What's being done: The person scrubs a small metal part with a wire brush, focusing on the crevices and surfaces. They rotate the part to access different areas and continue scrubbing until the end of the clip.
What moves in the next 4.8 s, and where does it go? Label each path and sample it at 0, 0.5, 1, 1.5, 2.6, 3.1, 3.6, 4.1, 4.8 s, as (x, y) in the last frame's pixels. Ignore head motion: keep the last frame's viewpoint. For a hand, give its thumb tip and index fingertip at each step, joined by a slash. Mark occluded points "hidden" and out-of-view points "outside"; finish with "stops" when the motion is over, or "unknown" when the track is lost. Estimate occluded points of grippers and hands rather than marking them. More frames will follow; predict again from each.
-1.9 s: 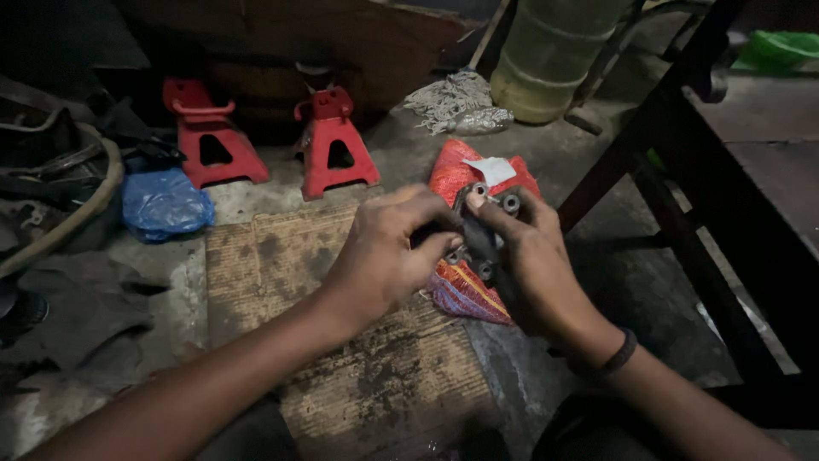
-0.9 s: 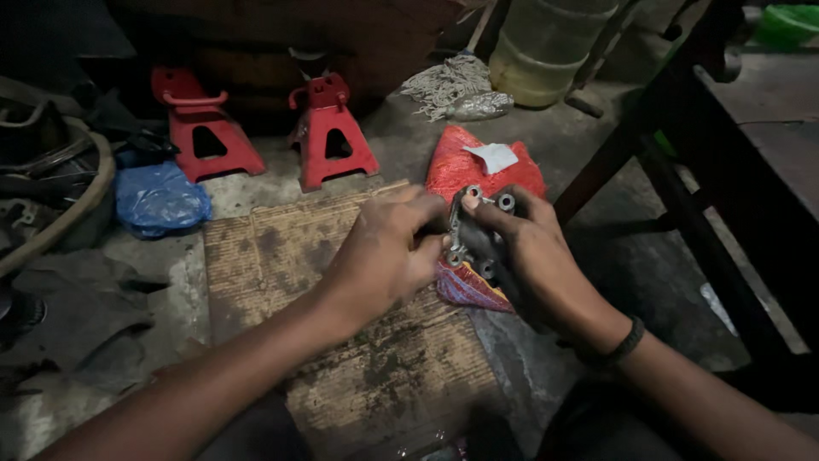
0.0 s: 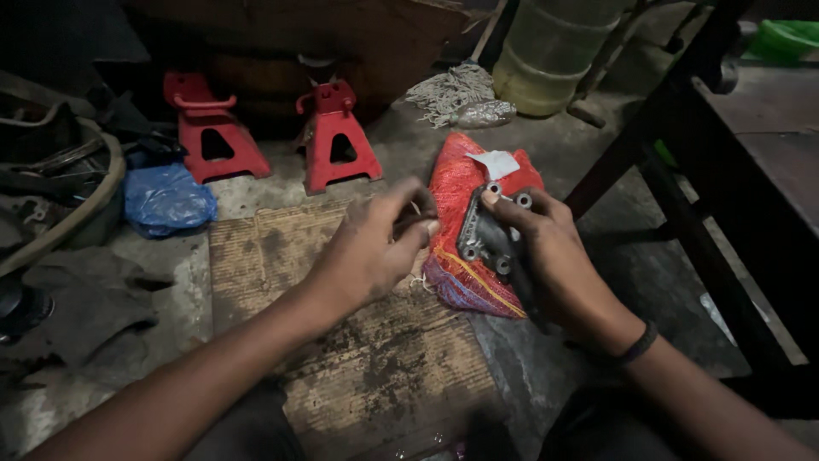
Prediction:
small grey metal engine part: (491, 232) (487, 232) (480, 229) (481, 231) (495, 219) (517, 202) (500, 215) (490, 229) (496, 221)
reddish piece of sandpaper: (424, 220) (425, 232) (431, 209) (438, 225) (448, 213) (451, 210) (454, 208) hidden hidden
left hand: (437, 222)/(428, 215) (446, 238)/(449, 220) (450, 218)/(444, 196) (452, 224)/(435, 211) (470, 209)/(448, 192) (418, 265)/(462, 232) (470, 212)/(456, 193) (466, 224)/(476, 197) (444, 222)/(450, 199)
right hand: (489, 192)/(491, 220) (488, 194)/(486, 222) (476, 194)/(480, 223) (482, 191)/(480, 214) (498, 174)/(496, 199) (531, 167)/(521, 189) (504, 169)/(502, 192) (492, 189)/(489, 202) (501, 175)/(495, 189)

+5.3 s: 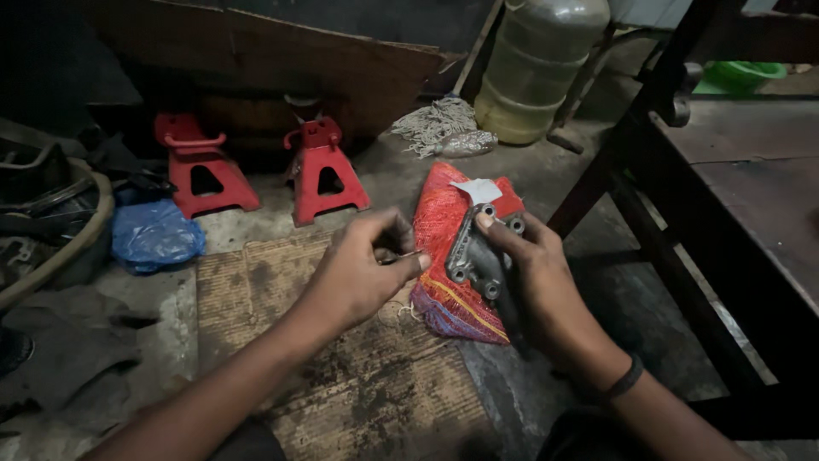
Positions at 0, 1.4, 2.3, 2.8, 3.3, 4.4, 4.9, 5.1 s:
reddish piece of sandpaper: (402, 256) (414, 261) (428, 262) hidden hidden hidden (427, 260) (442, 259)
left hand: (434, 258)/(405, 250) (422, 269)/(426, 252) (440, 267)/(434, 256) (441, 261)/(439, 249) (432, 260)/(429, 250) (447, 272)/(446, 262) (449, 257)/(442, 248) (451, 258)/(448, 247)
right hand: (492, 215)/(485, 224) (479, 222)/(482, 236) (475, 220)/(480, 236) (474, 226)/(473, 238) (485, 221)/(486, 238) (499, 218)/(497, 232) (486, 220)/(488, 224) (485, 226)/(484, 226)

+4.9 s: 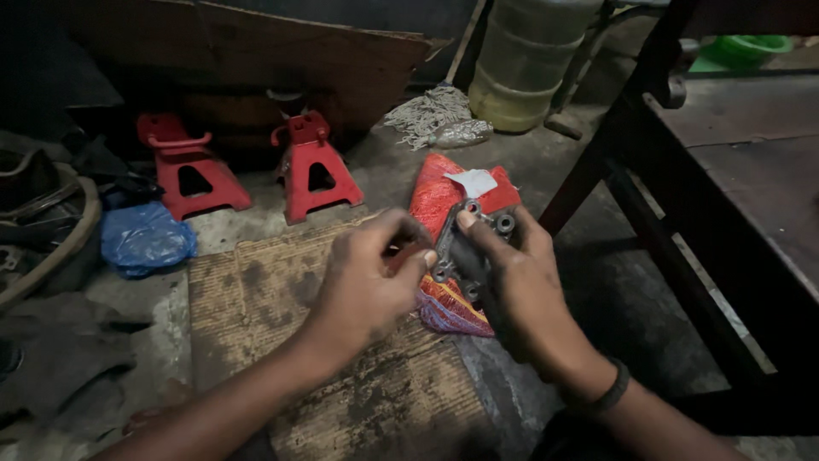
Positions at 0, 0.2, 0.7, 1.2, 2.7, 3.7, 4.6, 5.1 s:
small grey metal engine part: (466, 250) (465, 254) (482, 249) (465, 257) (453, 269) (484, 246) (458, 268) (476, 254)
reddish piece of sandpaper: (407, 256) (422, 255) (390, 228) hidden hidden hidden (418, 263) hidden
left hand: (430, 252)/(423, 243) (432, 253)/(428, 242) (393, 234)/(394, 227) (431, 252)/(426, 241) (411, 274)/(430, 254) (378, 312)/(406, 295) (435, 272)/(433, 255) (399, 264)/(404, 255)
right hand: (468, 212)/(472, 216) (466, 219)/(467, 219) (477, 233)/(489, 208) (461, 218)/(465, 224) (448, 232)/(455, 245) (488, 214)/(485, 231) (451, 230)/(461, 245) (477, 218)/(485, 233)

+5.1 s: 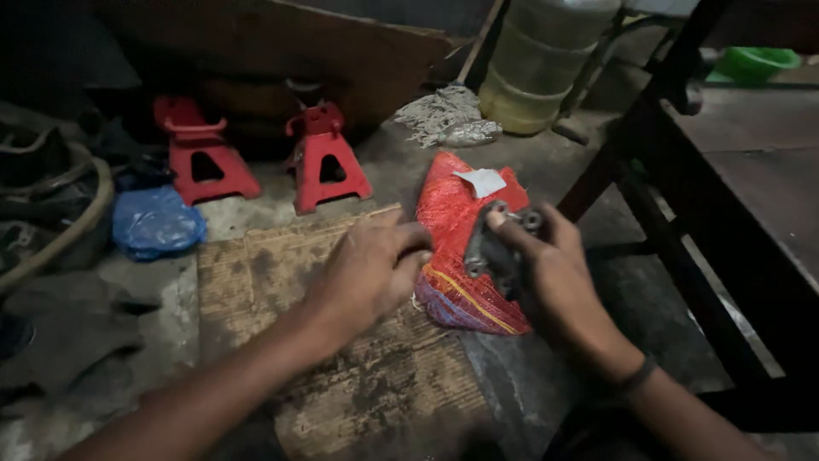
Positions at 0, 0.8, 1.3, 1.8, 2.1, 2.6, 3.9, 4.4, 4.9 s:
small grey metal engine part: (498, 248) (488, 255) (484, 256) (491, 256) (475, 258) (472, 261) (467, 233) (458, 244) (454, 243)
reddish piece of sandpaper: hidden hidden hidden (438, 225) (449, 211) hidden (419, 199) (434, 191) (435, 197)
left hand: (421, 255)/(426, 247) (449, 279)/(456, 259) (454, 263)/(462, 243) (435, 228)/(425, 228) (458, 208)/(443, 216) (453, 229)/(443, 237) (423, 182)/(406, 191) (435, 191)/(420, 188) (438, 195)/(425, 195)
right hand: (500, 213)/(506, 229) (503, 209)/(490, 229) (493, 209)/(478, 237) (505, 214)/(490, 227) (489, 214)/(477, 240) (489, 218)/(480, 226) (483, 217)/(478, 205) (478, 219)/(472, 223) (474, 218)/(465, 223)

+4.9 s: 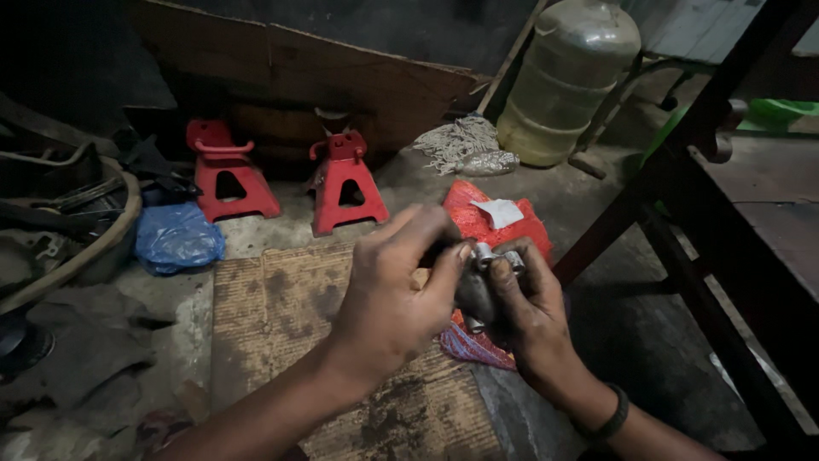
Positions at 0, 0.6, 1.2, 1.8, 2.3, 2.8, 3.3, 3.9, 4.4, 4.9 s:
small grey metal engine part: (476, 287) (481, 290) (472, 298) (476, 294) (464, 303) (462, 305) (446, 316) (504, 285) (498, 290) (494, 300)
reddish piece of sandpaper: (463, 246) hidden hidden (449, 262) (444, 276) hidden hidden (430, 252) (465, 245) (469, 264)
left hand: (466, 244)/(453, 243) (463, 252)/(456, 247) (441, 228)/(437, 222) (454, 248)/(434, 255) (445, 248)/(430, 254) (440, 253)/(428, 261) (424, 246)/(411, 254) (433, 248)/(422, 253) (453, 260)/(461, 231) (451, 288)/(467, 265)
right hand: (498, 263)/(488, 266) (505, 253)/(487, 259) (494, 260)/(481, 273) (500, 260)/(487, 277) (479, 277)/(475, 285) (472, 283)/(474, 294) (453, 294)/(470, 298) (538, 249)/(520, 253) (529, 249)/(514, 263) (516, 252)/(499, 269)

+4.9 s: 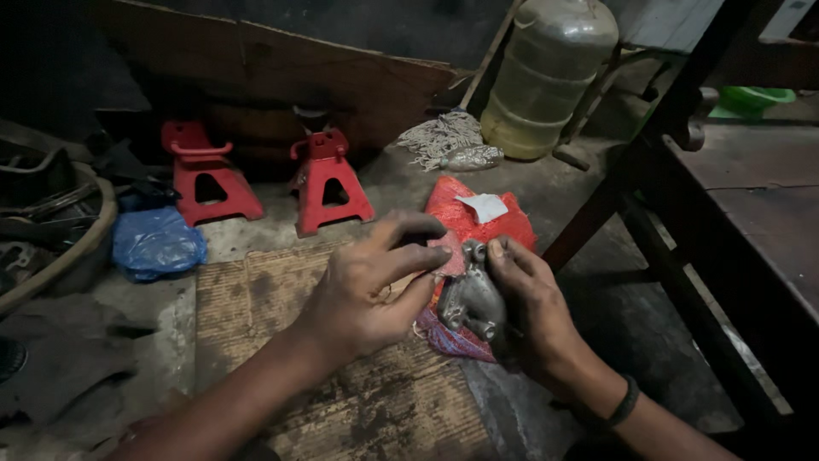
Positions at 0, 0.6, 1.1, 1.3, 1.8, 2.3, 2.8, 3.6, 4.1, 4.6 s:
small grey metal engine part: (475, 291) (478, 297) (470, 303) (472, 302) (471, 298) (469, 299) (465, 307) (453, 315) (461, 313) (471, 315)
reddish piece of sandpaper: (447, 255) (445, 290) (438, 266) (436, 271) (432, 268) (430, 279) (427, 284) (417, 294) (397, 265) hidden
left hand: (430, 279)/(445, 256) (423, 318)/(425, 307) (419, 284)/(431, 266) (423, 294)/(430, 276) (432, 276)/(429, 235) (436, 280)/(431, 252) (436, 280)/(432, 260) (422, 297)/(417, 282) (407, 256)/(400, 236) (425, 306)/(442, 300)
right hand: (495, 242)/(479, 259) (491, 247)/(468, 266) (481, 254)/(463, 266) (485, 255)/(465, 270) (484, 251)/(470, 272) (482, 248)/(467, 272) (477, 261)/(467, 285) (459, 270)/(450, 289) (472, 259)/(457, 282) (477, 263)/(460, 288)

